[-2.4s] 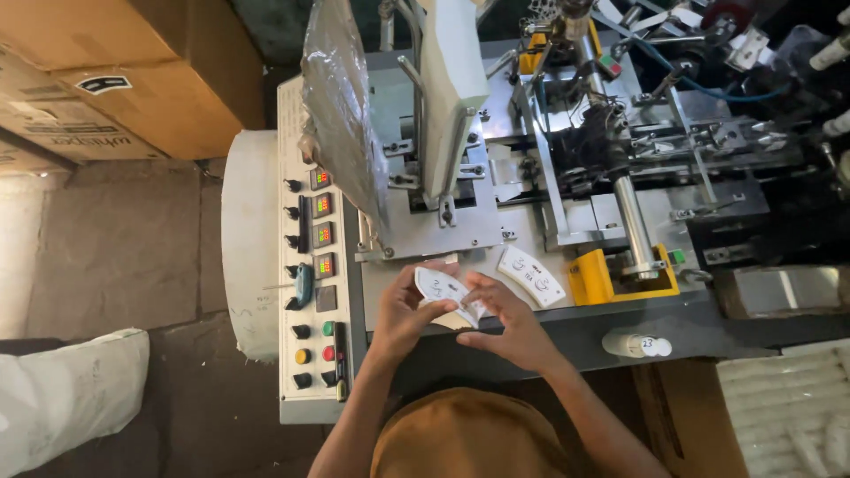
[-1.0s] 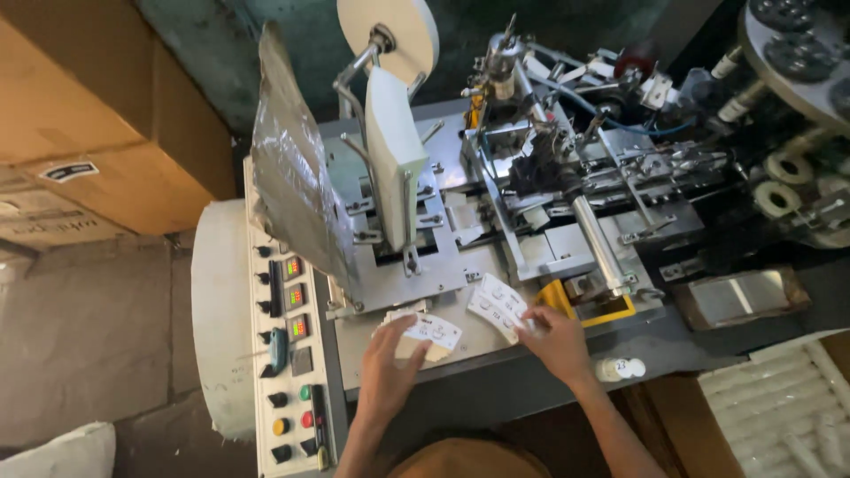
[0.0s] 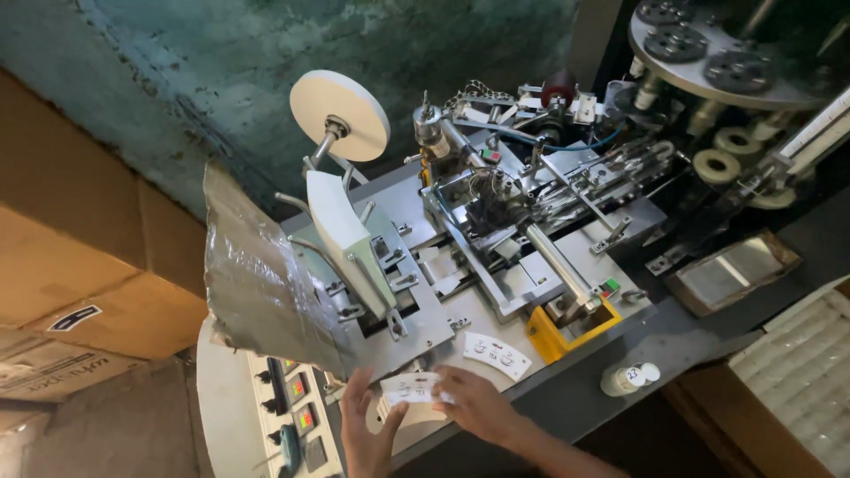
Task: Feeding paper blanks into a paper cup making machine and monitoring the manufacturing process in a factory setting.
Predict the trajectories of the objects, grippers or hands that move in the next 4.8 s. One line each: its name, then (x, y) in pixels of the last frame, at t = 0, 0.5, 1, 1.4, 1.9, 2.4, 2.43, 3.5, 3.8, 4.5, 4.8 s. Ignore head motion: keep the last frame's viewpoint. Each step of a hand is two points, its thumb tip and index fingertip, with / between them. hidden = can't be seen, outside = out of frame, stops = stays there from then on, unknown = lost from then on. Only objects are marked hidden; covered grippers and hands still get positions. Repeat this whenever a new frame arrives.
thick stack of printed paper cup blanks: (414, 392) (420, 379) (425, 388) (431, 393) (412, 392) (392, 390) (393, 392) (415, 396) stops
thin stack of printed paper cup blanks: (497, 355) (489, 342) (470, 356) (492, 351) (492, 351) (492, 351) (492, 351) (492, 351) (492, 351) (493, 349) (497, 347)
left hand: (407, 404)/(368, 370) (418, 411)/(403, 387) (445, 397)/(424, 359) (447, 410)/(423, 365) (421, 390)/(410, 371) (382, 403)/(350, 370) (384, 406)/(354, 372) (423, 400)/(411, 379) (417, 402)/(381, 358) (429, 417)/(416, 391) (436, 413)/(424, 384)
right hand: (437, 411)/(437, 392) (497, 366)/(504, 350) (490, 387)/(492, 362) (457, 427)/(434, 388) (442, 408)/(446, 394) (447, 407)/(445, 390) (448, 407)/(445, 392) (445, 418)/(460, 403) (444, 410)/(447, 389) (506, 370)/(513, 355) (510, 369)/(516, 352)

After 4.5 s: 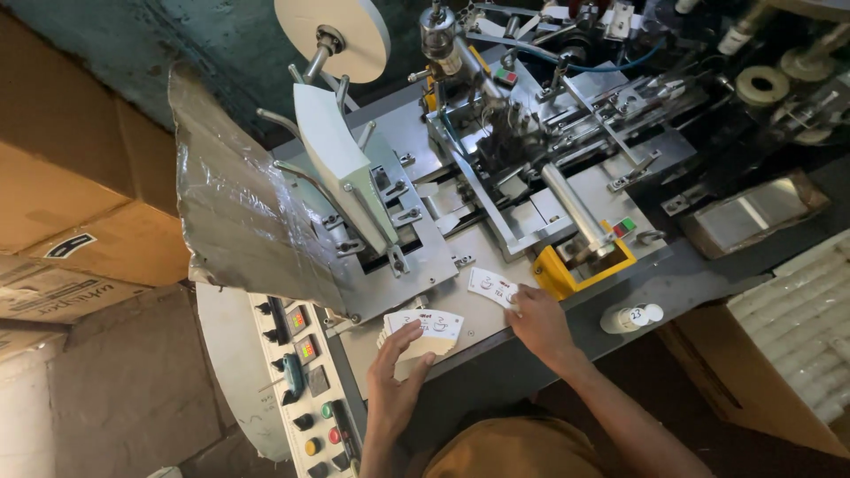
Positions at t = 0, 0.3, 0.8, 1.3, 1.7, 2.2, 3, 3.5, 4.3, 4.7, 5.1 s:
thick stack of printed paper cup blanks: (424, 331) (421, 334) (420, 340) (445, 341) (420, 333) (424, 332) (408, 343) (408, 343) (408, 343) (430, 347) (426, 373)
thin stack of printed paper cup blanks: (497, 289) (502, 288) (500, 298) (506, 296) (506, 296) (506, 296) (481, 327) (447, 352) (429, 331) hidden hidden
left hand: (430, 355)/(418, 330) (437, 352)/(426, 324) (452, 349)/(440, 321) (462, 354)/(441, 309) (432, 336)/(423, 315) (408, 357)/(385, 326) (475, 356)/(454, 328) (453, 363)/(421, 303) (424, 337)/(406, 302) (415, 350)/(415, 329) (419, 388)/(412, 342)
right hand: (508, 311)/(516, 296) (514, 310)/(520, 294) (512, 318)/(524, 306) (480, 372)/(459, 333) (452, 352)/(457, 339) (453, 341)/(457, 329) (502, 358)/(494, 332) (479, 401)/(462, 354) (454, 350)/(454, 328) (433, 349)/(439, 304) (434, 399)/(426, 351)

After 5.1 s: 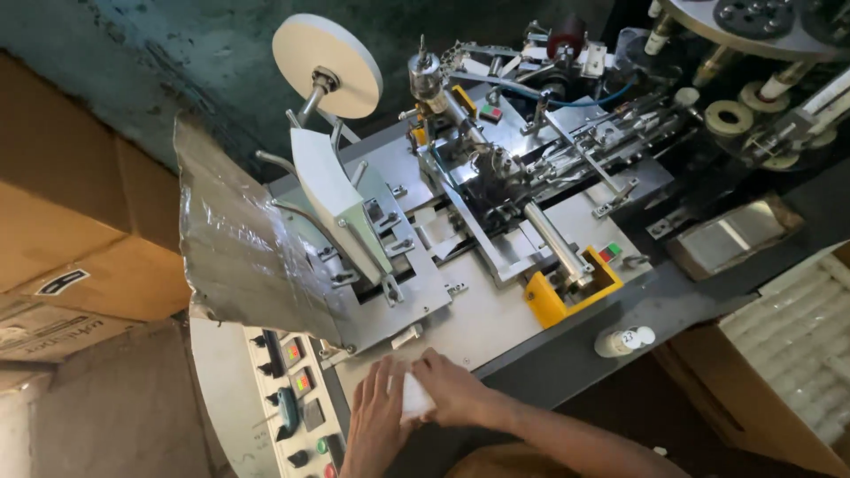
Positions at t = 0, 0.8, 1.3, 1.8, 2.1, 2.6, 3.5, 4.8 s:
thick stack of printed paper cup blanks: (414, 394) (458, 356) (483, 334) (507, 322) (488, 333) (507, 336) (414, 374) (460, 377)
left hand: (408, 410)/(401, 363) (446, 382)/(431, 333) (471, 355)/(456, 306) (507, 327)/(462, 260) (503, 338)/(449, 265) (537, 353)/(486, 285) (465, 414)/(447, 389) (490, 423)/(487, 381)
right hand: (424, 422)/(416, 372) (482, 377)/(456, 332) (475, 364)/(470, 317) (484, 360)/(489, 307) (482, 359)/(489, 305) (483, 364)/(483, 313) (396, 447)/(361, 420) unknown

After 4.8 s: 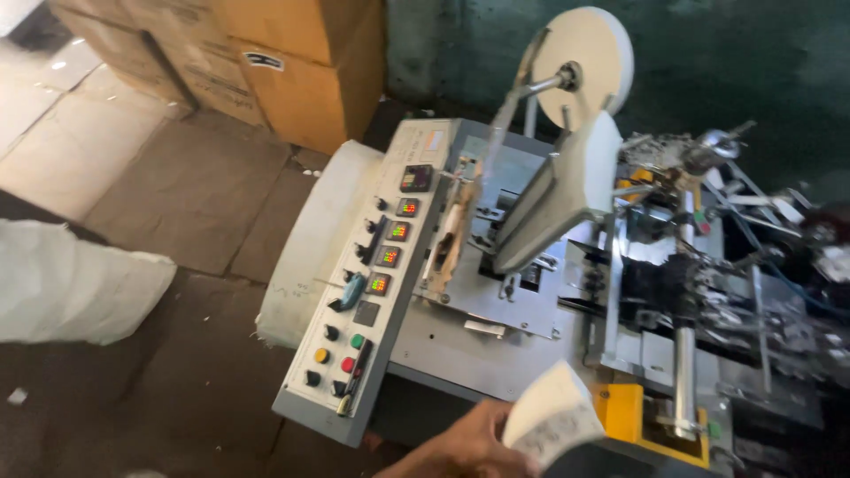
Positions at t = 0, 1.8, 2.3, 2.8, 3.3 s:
thick stack of printed paper cup blanks: (551, 418) (556, 431) (528, 395) (509, 418) (561, 388)
left hand: (528, 472)/(544, 436) (588, 458)/(599, 403) unknown

